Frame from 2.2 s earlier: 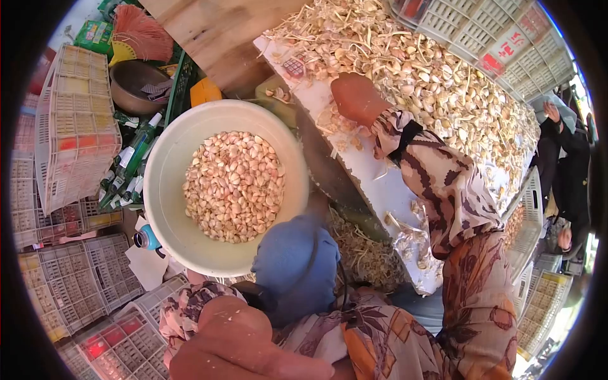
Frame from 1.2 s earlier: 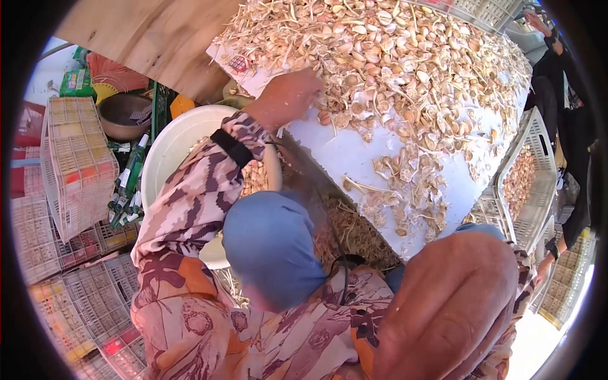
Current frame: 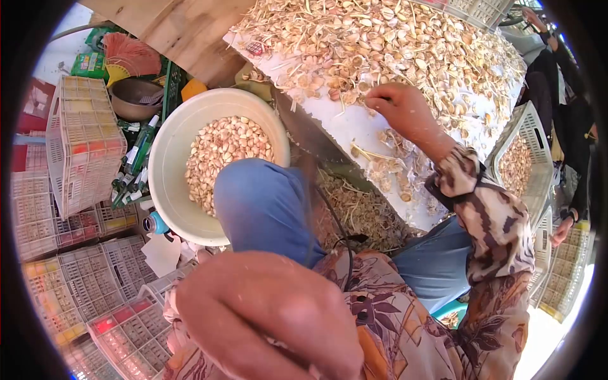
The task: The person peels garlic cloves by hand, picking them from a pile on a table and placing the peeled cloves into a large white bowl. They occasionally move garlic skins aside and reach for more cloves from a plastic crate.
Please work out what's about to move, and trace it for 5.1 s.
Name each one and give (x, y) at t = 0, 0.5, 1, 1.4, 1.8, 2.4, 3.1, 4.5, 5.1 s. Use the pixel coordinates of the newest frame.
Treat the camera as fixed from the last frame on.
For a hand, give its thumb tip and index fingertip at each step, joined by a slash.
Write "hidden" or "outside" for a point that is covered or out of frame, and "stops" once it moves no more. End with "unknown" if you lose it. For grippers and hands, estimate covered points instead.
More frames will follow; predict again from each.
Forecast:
garlic clove: hidden hidden (390, 115) (401, 172) hidden hidden hidden hidden hidden
left hand: outside outside (337, 144)/(334, 128) (409, 182)/(415, 177) outside/(418, 369) (216, 171)/(209, 146) (237, 126)/(234, 109) (398, 134)/(399, 131) (394, 148)/(398, 139)
right hand: (374, 104)/(375, 104) (343, 101)/(343, 92) (395, 110)/(388, 112) (425, 156)/(416, 157) (316, 75)/(312, 70) (398, 128)/(394, 133) (361, 108)/(359, 102) (442, 186)/(436, 183) (451, 131)/(448, 118)

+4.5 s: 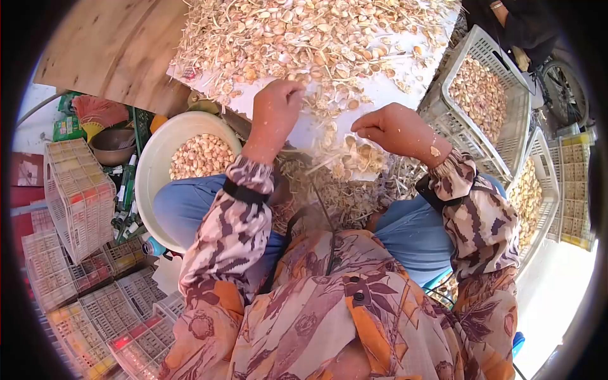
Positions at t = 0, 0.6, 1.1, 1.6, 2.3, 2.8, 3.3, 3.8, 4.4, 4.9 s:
garlic clove: hidden hidden hidden (383, 41) (546, 249) (541, 92) hidden hidden hidden hidden
garlic clove with dry root base: hidden hidden hidden hidden hidden hidden (365, 54) (432, 72) hidden hidden
left hand: (299, 98)/(301, 95) (313, 113)/(314, 103) outside (271, 366)/(245, 346) (361, 45)/(364, 42) (364, 28)/(367, 21) (391, 334)/(299, 304) (268, 257)/(267, 235) (373, 50)/(369, 49) (346, 35)/(350, 27)
right hand: (367, 131)/(364, 130) (367, 75)/(362, 64) (396, 50)/(396, 45) (381, 43)/(384, 41) (529, 227)/(519, 205) (545, 98)/(532, 85) (371, 56)/(378, 55) (437, 64)/(419, 65) (519, 100)/(492, 106) (405, 30)/(402, 33)

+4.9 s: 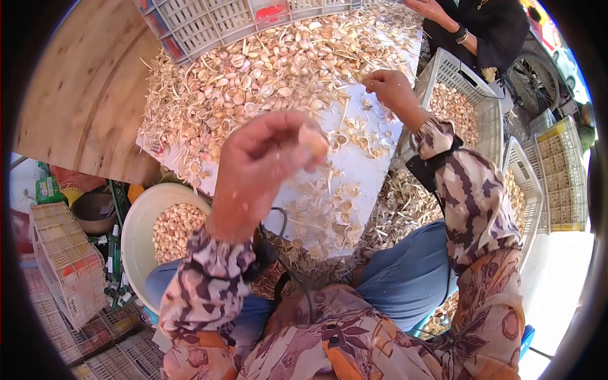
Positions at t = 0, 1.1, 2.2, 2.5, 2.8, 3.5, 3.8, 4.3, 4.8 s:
left hand: (304, 155)/(309, 135) (184, 202)/(184, 195) outside outside (128, 238)/(124, 215) (168, 238)/(177, 215) (170, 257)/(174, 241) (171, 284)/(186, 281) (94, 255)/(94, 247)
right hand: (368, 84)/(366, 87) (363, 129)/(349, 131) (407, 96)/(407, 96) (383, 101)/(384, 99) (378, 105)/(377, 104) (178, 269)/(175, 263) (175, 305)/(176, 295) (190, 308)/(182, 295) (369, 112)/(349, 100)

